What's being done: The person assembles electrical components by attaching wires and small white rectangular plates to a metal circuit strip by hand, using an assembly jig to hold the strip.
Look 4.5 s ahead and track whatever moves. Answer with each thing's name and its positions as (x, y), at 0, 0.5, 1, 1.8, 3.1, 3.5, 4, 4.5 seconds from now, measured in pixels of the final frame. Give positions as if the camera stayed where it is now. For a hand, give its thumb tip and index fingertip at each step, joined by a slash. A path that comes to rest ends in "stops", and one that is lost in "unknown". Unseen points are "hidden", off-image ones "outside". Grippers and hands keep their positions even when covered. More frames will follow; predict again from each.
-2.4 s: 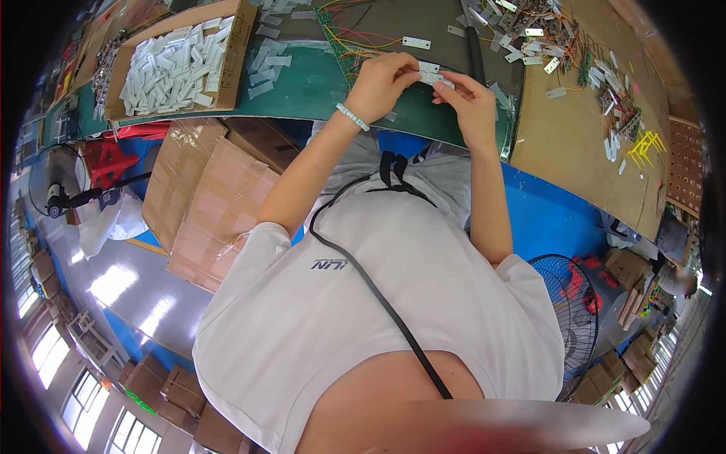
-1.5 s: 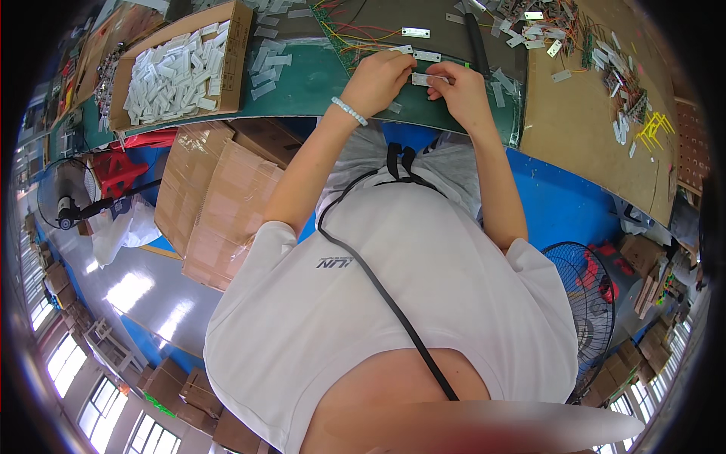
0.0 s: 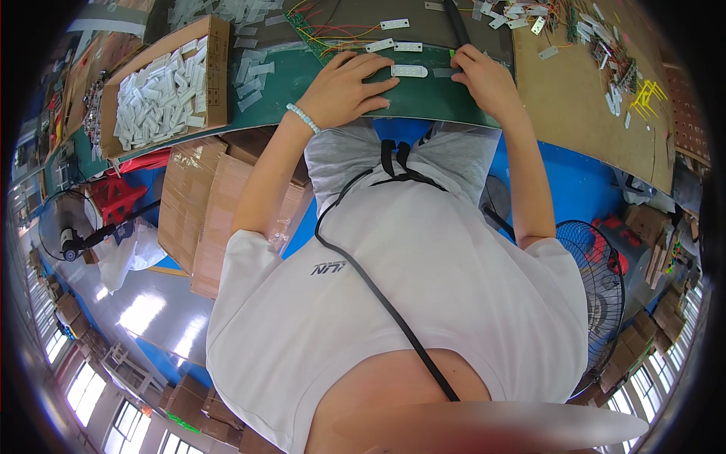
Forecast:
black-handled hammer: (455, 20) (455, 20) (455, 20) (455, 20) (421, 115) (473, 74) hidden hidden
green circuit strip with wired plates: (309, 34) (308, 38) (308, 38) (308, 38) (308, 38) (308, 38) (314, 37) (322, 47)
clear plastic cover: (444, 73) (441, 52) (410, 68) (409, 69) hidden hidden hidden hidden
left hand: (383, 101)/(396, 80) (384, 102)/(394, 81) (382, 101)/(395, 80) (384, 101)/(397, 80) (388, 98)/(400, 77) (386, 98)/(394, 80) (401, 48)/(401, 38) (404, 64)/(405, 56)
right hand: (459, 76)/(455, 63) (447, 64)/(438, 40) (421, 73)/(418, 60) (422, 64)/(427, 45) (433, 150)/(442, 134) (471, 118)/(474, 110) outside outside

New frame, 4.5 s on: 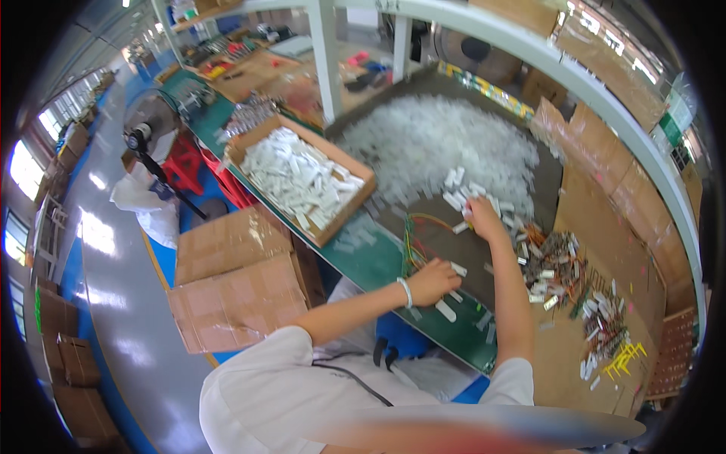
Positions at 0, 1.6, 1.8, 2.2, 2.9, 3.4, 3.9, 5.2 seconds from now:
white plastic housing: (467, 212) (458, 287) stops
clear plastic cover: hidden hidden hidden hidden hidden hidden (488, 313) (456, 292)
left hand: (447, 293)/(452, 288) (452, 279)/(458, 276) (453, 276)/(460, 274) (448, 280)/(456, 278) (428, 291)/(443, 291) (429, 293)/(446, 293) (431, 299)/(445, 294) (430, 300)/(445, 296)
right hand: (468, 217)/(468, 207) (462, 289)/(462, 285) (461, 289)/(462, 286) (460, 290)/(463, 286) (459, 291)/(463, 288) (459, 291)/(463, 288) (489, 306)/(496, 304) (460, 298)/(463, 291)

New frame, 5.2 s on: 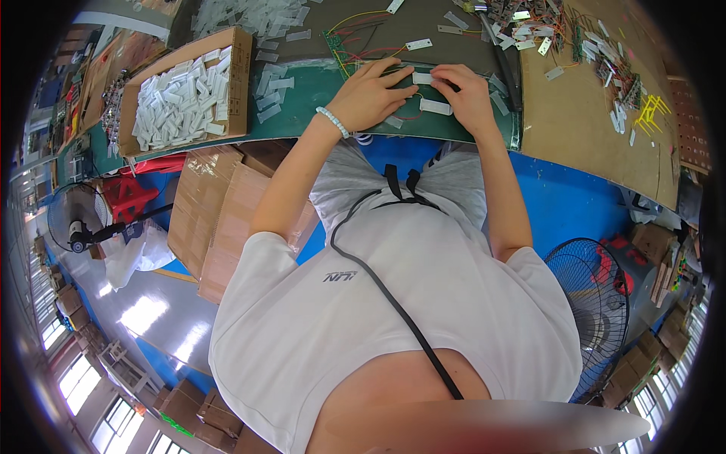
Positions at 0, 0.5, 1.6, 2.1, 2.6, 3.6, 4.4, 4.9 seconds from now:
black-handled hammer: (500, 59) (500, 59) (493, 60) (461, 57) (478, 84) (503, 70) (503, 58) (503, 48)
white plastic housing: hidden hidden hidden hidden hidden hidden outside (434, 29)
left hand: (402, 102)/(416, 89) (401, 103)/(416, 90) (403, 101)/(417, 88) (404, 100)/(416, 86) (405, 99)/(417, 87) (417, 67)/(419, 58) (422, 58)/(422, 53) (408, 45)/(411, 38)
right hand: (434, 82)/(434, 73) (435, 82)/(433, 74) (498, 65)/(500, 61) (455, 67)/(472, 66) (474, 115)/(474, 114) (509, 96)/(518, 87) outside (442, 23)/(432, 17)

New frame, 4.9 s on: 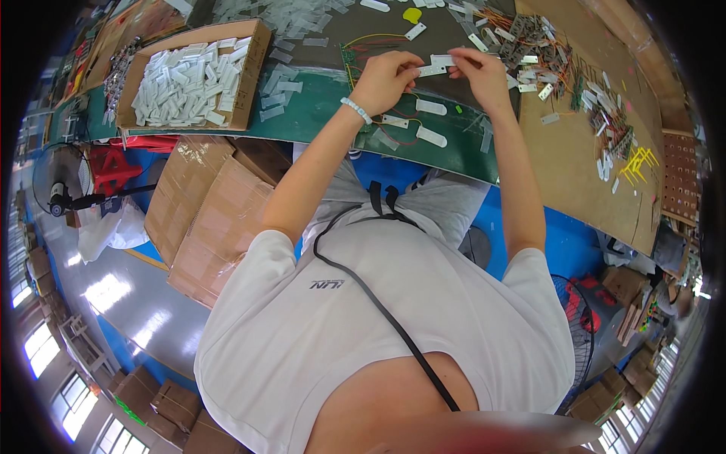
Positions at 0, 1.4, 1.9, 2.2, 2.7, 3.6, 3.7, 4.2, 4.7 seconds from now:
green circuit strip with wired plates: (352, 79) (362, 104) (363, 104) (360, 103) (367, 104) stops
white plastic housing: (444, 60) (422, 70) stops
clear plastic cover: hidden hidden hidden hidden hidden (446, 49) (436, 61) (425, 72) (424, 71)
left hand: (417, 72)/(421, 66) (412, 62)/(416, 56) (409, 74)/(412, 67) (407, 85)/(409, 77) (401, 91)/(415, 81) (395, 92)/(416, 81) unknown
right hand: (453, 55)/(444, 48) (427, 69)/(427, 66) (427, 73)/(429, 67) (425, 72)/(428, 65) (427, 73)/(430, 67) (446, 57)/(447, 51) (441, 67)/(436, 59) (435, 77)/(428, 65) (428, 75)/(428, 66)

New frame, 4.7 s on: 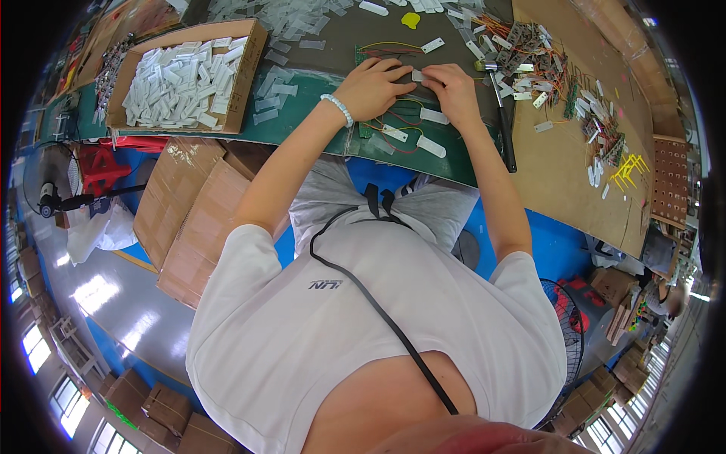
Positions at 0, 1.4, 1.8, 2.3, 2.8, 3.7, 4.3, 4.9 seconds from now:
black-handled hammer: (503, 116) (486, 115) (442, 121) (479, 105) (497, 124) stops
white plastic housing: (373, 8) (373, 8) (373, 8) (373, 8) (377, 8) (464, 49) (429, 47) (421, 53)
left hand: (392, 94)/(412, 85) (393, 94)/(412, 83) (392, 93)/(413, 84) (394, 90)/(412, 82) (376, 11)/(378, 7) (414, 50)/(417, 43) (410, 47)/(414, 47) (407, 47)/(409, 44)
right hand: (425, 80)/(425, 71) (490, 128)/(481, 123) (453, 143)/(460, 127) (479, 134)/(476, 131) (504, 130)/(512, 122) (475, 48)/(470, 43) (432, 44)/(427, 39) (426, 51)/(422, 46)

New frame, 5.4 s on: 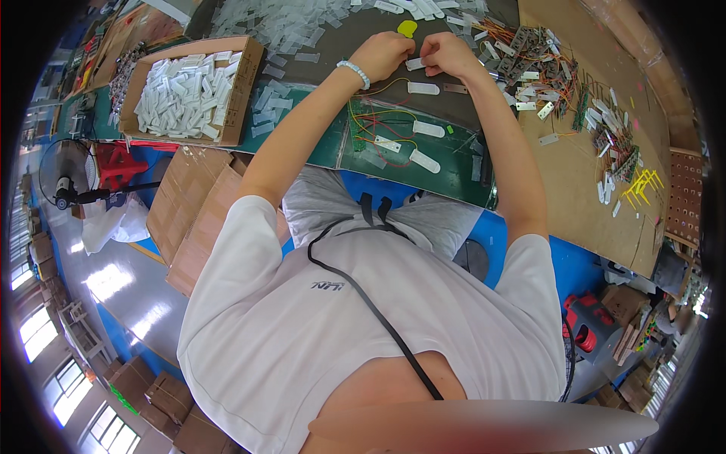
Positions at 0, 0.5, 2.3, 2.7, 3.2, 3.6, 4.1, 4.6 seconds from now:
clear plastic cover: hidden hidden (449, 6) (423, 53) (425, 64) stops
left hand: (405, 54)/(408, 51) (404, 68)/(409, 60) (396, 85)/(411, 77) (396, 80)/(412, 74) stops
right hand: (421, 62)/(421, 58) (424, 67)/(426, 61) outside (425, 54)/(415, 44) (432, 69)/(430, 58) (426, 66)/(422, 60) (423, 66)/(419, 59) (426, 63)/(422, 54)

